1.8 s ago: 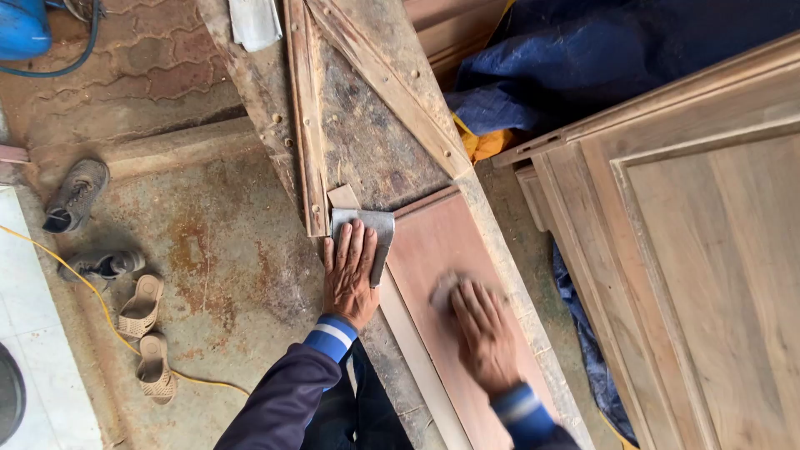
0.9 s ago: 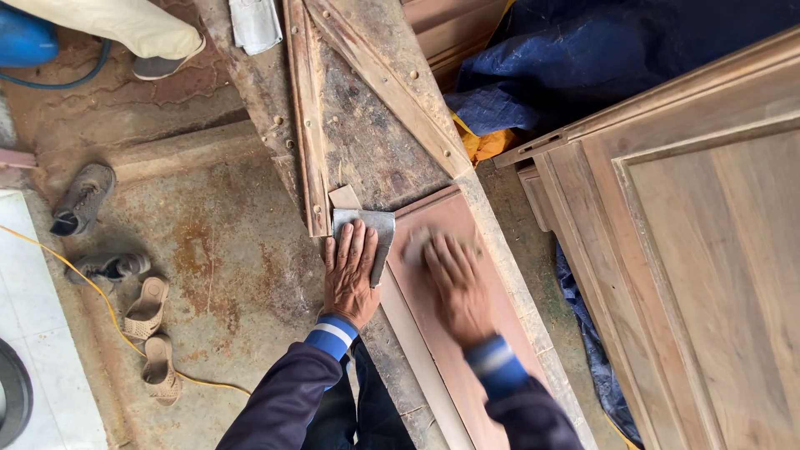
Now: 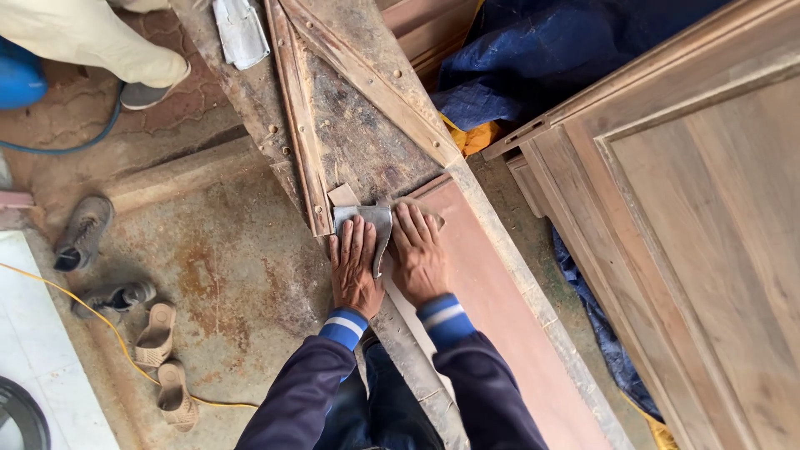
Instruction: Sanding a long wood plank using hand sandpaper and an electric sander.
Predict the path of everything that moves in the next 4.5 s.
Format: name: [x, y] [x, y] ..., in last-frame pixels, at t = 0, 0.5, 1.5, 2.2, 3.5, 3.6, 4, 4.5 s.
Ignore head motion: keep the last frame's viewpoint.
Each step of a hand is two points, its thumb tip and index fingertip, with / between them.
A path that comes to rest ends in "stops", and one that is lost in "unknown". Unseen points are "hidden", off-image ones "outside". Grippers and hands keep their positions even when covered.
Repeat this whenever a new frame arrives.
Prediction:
light gray sandpaper sheet: [365, 230] [476, 258] [449, 226] [456, 253] outside outside [585, 415] [535, 354]
small brown sandpaper piece: [416, 216] [579, 438] outside outside outside outside outside outside
left hand: [379, 257]/[369, 223] [491, 300]/[494, 252] [455, 256]/[469, 225] [464, 291]/[477, 256] outside outside outside/[612, 436] [532, 381]/[555, 359]
right hand: [388, 251]/[394, 212] outside/[582, 440] outside outside outside outside outside outside

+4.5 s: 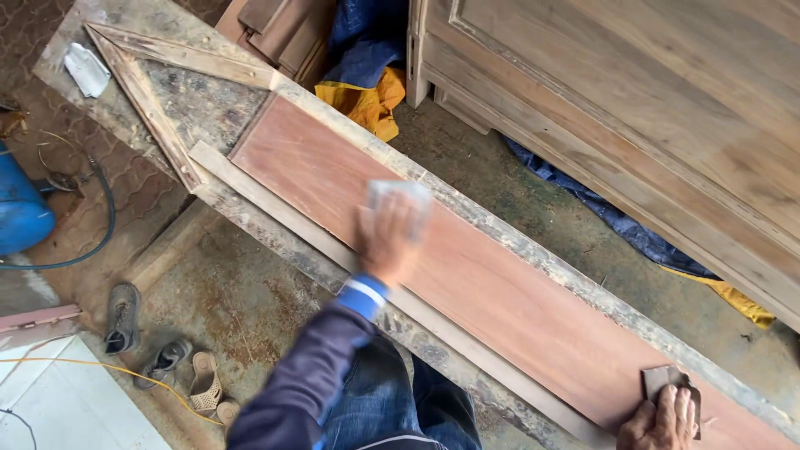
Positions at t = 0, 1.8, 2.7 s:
light gray sandpaper sheet: [399, 206] [392, 217] [364, 189]
small brown sandpaper piece: [668, 386] [415, 262] [483, 305]
left hand: [419, 236]/[412, 199] [399, 257]/[406, 212] [374, 225]/[379, 189]
right hand: [653, 404]/[666, 393] outside/[374, 449] [462, 322]/[493, 310]

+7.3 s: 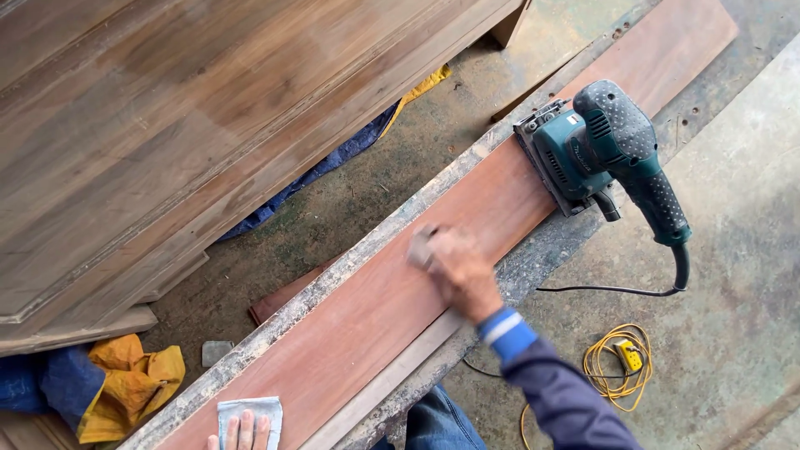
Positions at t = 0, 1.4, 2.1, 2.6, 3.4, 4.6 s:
light gray sandpaper sheet: [250, 423] [254, 422] [256, 420] [278, 413] outside outside
small brown sandpaper piece: [428, 246] [386, 304] [429, 277] [356, 350] [328, 354] [322, 372]
left hand: [264, 422]/[262, 416] [279, 433]/[265, 410] [278, 428]/[268, 409] [287, 449]/[288, 405] outside outside
right hand: [431, 265]/[429, 241] [396, 319]/[393, 300] [438, 295]/[432, 272] [378, 366]/[363, 345] [340, 374]/[328, 352] [330, 388]/[319, 374]

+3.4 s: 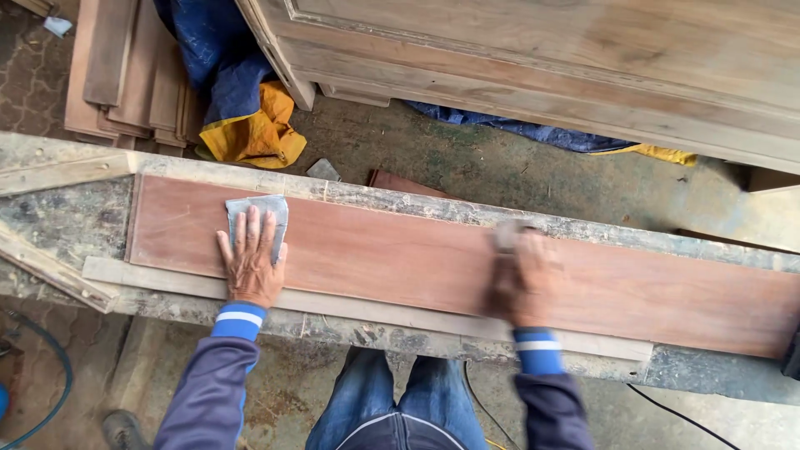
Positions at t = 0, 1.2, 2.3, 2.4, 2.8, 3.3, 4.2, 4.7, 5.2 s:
light gray sandpaper sheet: [258, 224] [255, 220] [260, 218] [260, 218] [261, 218] [256, 226] [321, 238] [344, 228] [367, 218]
small brown sandpaper piece: [516, 236] [485, 242] [504, 244] [528, 245] [491, 284] [415, 264] hidden hidden hidden
left hand: [289, 246]/[272, 212] [285, 254]/[266, 211] [289, 252]/[271, 209] [289, 251]/[272, 209] [290, 251]/[272, 209] [291, 253]/[272, 219] [352, 256]/[321, 233] unknown
right hand: [505, 258]/[521, 235] [475, 257]/[482, 241] [483, 258]/[494, 245] [509, 257]/[523, 244] [466, 297]/[481, 282] [416, 287]/[424, 265] unknown

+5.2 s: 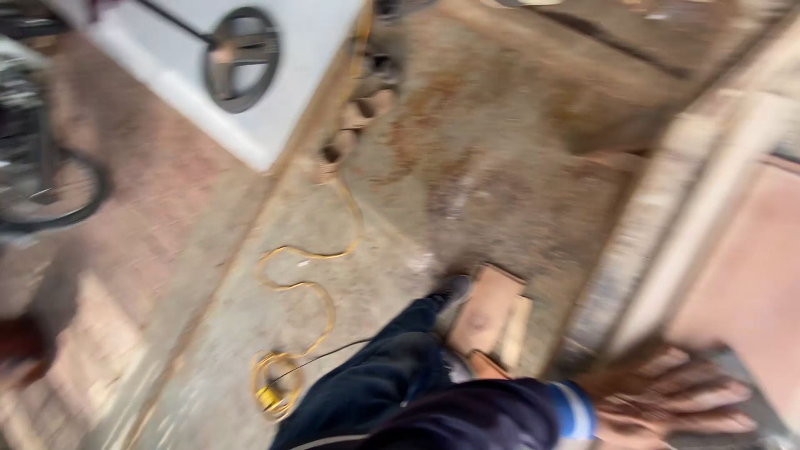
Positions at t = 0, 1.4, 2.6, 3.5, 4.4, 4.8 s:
light gray sandpaper sheet: [731, 397] [729, 270] [784, 267] [651, 434] outside outside
small brown sandpaper piece: hidden [773, 422] outside [508, 432] outside outside
left hand: [664, 430]/[744, 423] [689, 307]/[747, 265] [747, 311]/[783, 271] [626, 430]/outside outside outside
right hand: [761, 343]/[742, 324] outside/[775, 428] outside [485, 446]/[507, 446] outside outside

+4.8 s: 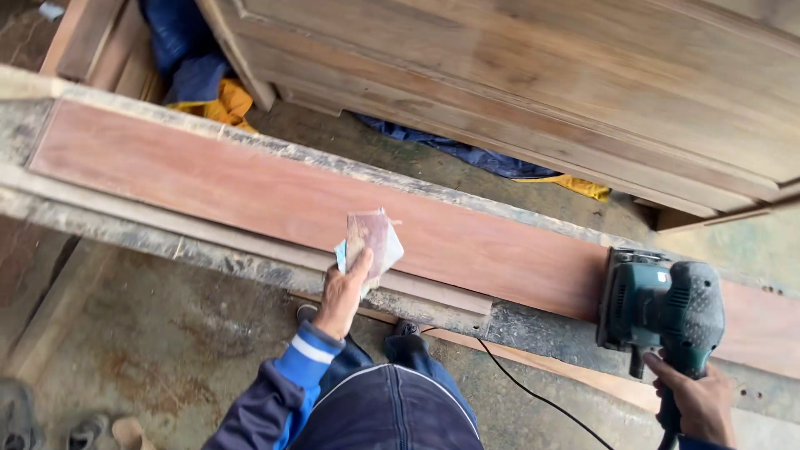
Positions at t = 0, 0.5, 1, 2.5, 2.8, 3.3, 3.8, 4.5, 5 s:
light gray sandpaper sheet: [385, 250] [325, 238] [402, 150] [406, 168] [298, 143] [166, 97] [273, 107] [468, 139] [324, 87]
small brown sandpaper piece: [366, 239] [301, 231] [407, 160] [418, 173] [308, 146] hidden hidden [492, 130] [335, 79]
teal electric sander: [665, 310] [474, 271] [383, 240] [378, 241] [281, 221] [174, 183] [262, 193] [441, 209] [320, 170]
left hand: [365, 253]/[372, 253] [306, 248]/[312, 243] [399, 184]/[400, 148] [397, 212]/[398, 168] [294, 182]/[293, 143] [157, 118]/[168, 93] [269, 136]/[273, 112] [467, 171]/[467, 135] [328, 117]/[321, 85]
right hand: [651, 357]/[658, 362] [506, 320]/[522, 308] [413, 277]/[419, 252] [421, 278]/[435, 262] [326, 257]/[336, 234] [203, 217]/[219, 191] [300, 230]/[314, 211] [490, 258]/[508, 248] [373, 207]/[389, 191]

